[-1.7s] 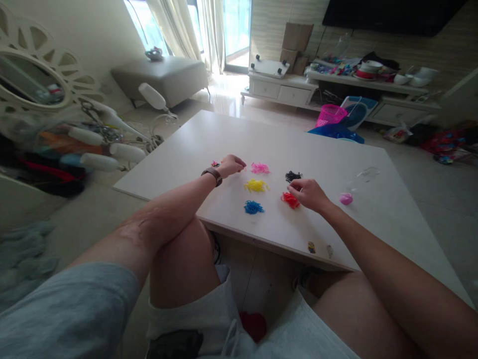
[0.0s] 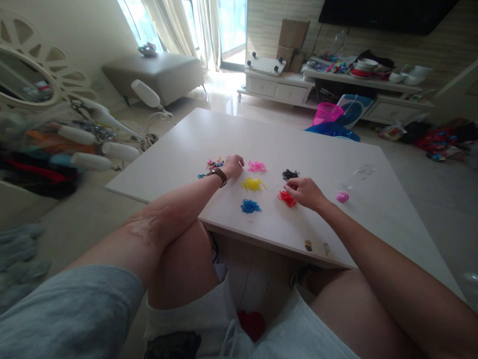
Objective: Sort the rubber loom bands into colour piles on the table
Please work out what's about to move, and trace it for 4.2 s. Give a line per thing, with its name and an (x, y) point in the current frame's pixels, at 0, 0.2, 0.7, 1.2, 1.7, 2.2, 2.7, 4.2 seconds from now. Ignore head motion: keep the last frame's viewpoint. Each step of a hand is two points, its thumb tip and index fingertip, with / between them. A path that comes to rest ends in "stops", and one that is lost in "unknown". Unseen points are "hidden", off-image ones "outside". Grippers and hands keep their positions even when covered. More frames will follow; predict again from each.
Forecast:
left hand: (240, 172)/(244, 169) (239, 172)/(244, 166) (249, 183)/(251, 177) (259, 183)/(259, 178) (265, 191)/(268, 186) (265, 192)/(269, 186) (258, 182)/(259, 177) (226, 170)/(226, 163)
right hand: (286, 188)/(287, 193) (286, 187)/(287, 193) (286, 188)/(286, 193) (283, 190)/(284, 195) (272, 201)/(262, 192) (273, 199)/(263, 192) (285, 184)/(280, 179) (296, 184)/(295, 181)

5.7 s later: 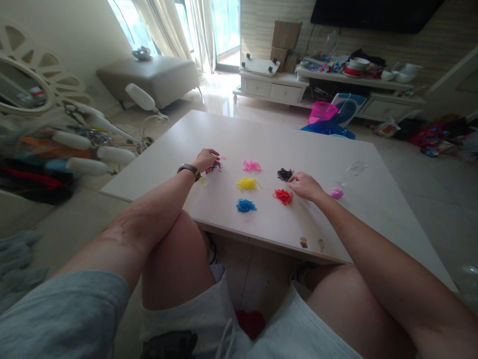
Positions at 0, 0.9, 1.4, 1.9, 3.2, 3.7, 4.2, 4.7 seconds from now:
left hand: (223, 160)/(219, 157) (218, 165)/(218, 160) (219, 170)/(220, 167) (249, 170)/(247, 169) (264, 180)/(266, 183) (268, 185)/(270, 186) (268, 184)/(269, 186) (263, 178)/(263, 178)
right hand: (291, 184)/(289, 184) (290, 185)/(288, 186) (290, 185)/(288, 186) (282, 179)/(280, 181) (280, 184)/(280, 187) (279, 184)/(278, 188) (277, 186)/(277, 190) (285, 180)/(284, 183)

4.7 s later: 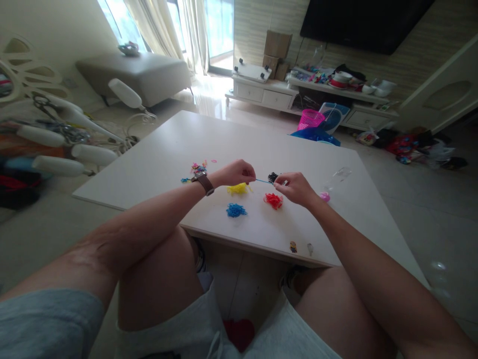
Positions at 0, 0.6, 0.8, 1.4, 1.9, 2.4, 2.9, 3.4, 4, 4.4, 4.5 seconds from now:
blue loom band: (264, 182) (259, 196) (248, 208) hidden hidden hidden hidden hidden hidden hidden hidden
black loom band: hidden (255, 177) (254, 177) (254, 181) (259, 186) (278, 179) (280, 179) hidden hidden hidden hidden
pink loom band: hidden hidden hidden (252, 182) (257, 187) (234, 169) (236, 168) (232, 174) (231, 174) (234, 171) (236, 171)
left hand: (254, 182)/(254, 182) (254, 180)/(255, 181) (252, 179)/(254, 180) (255, 186)/(252, 180) (260, 192)/(257, 186) (236, 170)/(233, 169) (236, 169)/(236, 167) (229, 174)/(232, 173) (228, 175)/(233, 175) (231, 175)/(236, 174) (230, 174)/(236, 170)
right hand: (276, 184)/(274, 188) (262, 196)/(262, 200) (252, 208)/(252, 211) (264, 187)/(263, 188) (261, 189)/(257, 190) (281, 178)/(278, 179) (283, 179)/(280, 179) (287, 178)/(285, 178) (281, 187)/(277, 187) stops

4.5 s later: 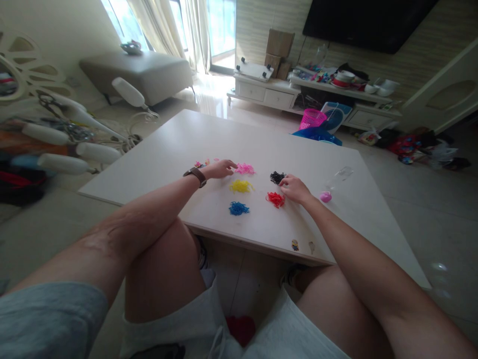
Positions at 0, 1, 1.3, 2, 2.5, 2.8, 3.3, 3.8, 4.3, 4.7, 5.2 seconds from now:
yellow loom band: hidden hidden hidden (195, 183) (195, 183) (195, 183) (197, 185) (200, 185) (251, 185) (261, 189) (263, 186)
left hand: (232, 172)/(238, 169) (208, 167)/(206, 166) (210, 163)/(207, 162) (211, 177)/(211, 174) (212, 176)/(213, 174) (213, 177)/(213, 174) (200, 186)/(201, 181) (200, 188)/(200, 186) (251, 184)/(253, 180) (261, 190)/(261, 186) (262, 186)/(264, 184)
right hand: (283, 188)/(279, 188) (282, 188)/(279, 188) (282, 188)/(279, 189) (281, 189)/(279, 190) (281, 190)/(278, 190) (281, 190)/(278, 191) (281, 190)/(278, 190) (281, 189)/(278, 190) (265, 188)/(264, 190) (262, 191)/(263, 192) (264, 190)/(266, 194)

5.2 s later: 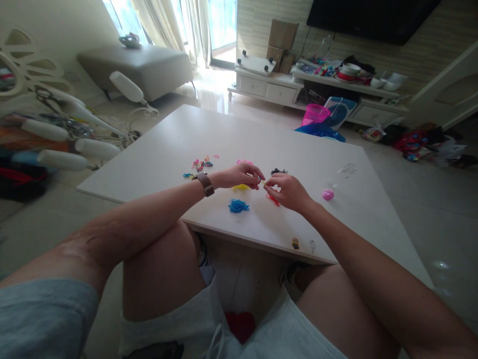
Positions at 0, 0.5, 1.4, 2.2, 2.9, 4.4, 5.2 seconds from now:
yellow loom band: (264, 183) (263, 184) (264, 186) (261, 183) (246, 180) hidden hidden
left hand: (262, 183)/(264, 181) (264, 185)/(262, 185) (265, 187)/(263, 187) (265, 183)/(261, 183) (253, 179)/(250, 179) (262, 190)/(260, 186) (266, 187)/(260, 184)

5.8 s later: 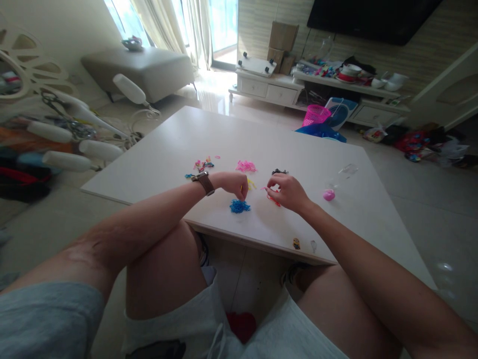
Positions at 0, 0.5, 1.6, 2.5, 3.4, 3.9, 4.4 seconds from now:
pink loom band: (266, 188) (262, 189) (241, 165) hidden hidden hidden hidden
left hand: (241, 202)/(244, 201) (258, 193)/(260, 191) (242, 165)/(240, 169) (212, 163)/(211, 159) (212, 170)/(212, 167) (217, 165)/(216, 161) (215, 165)/(215, 161)

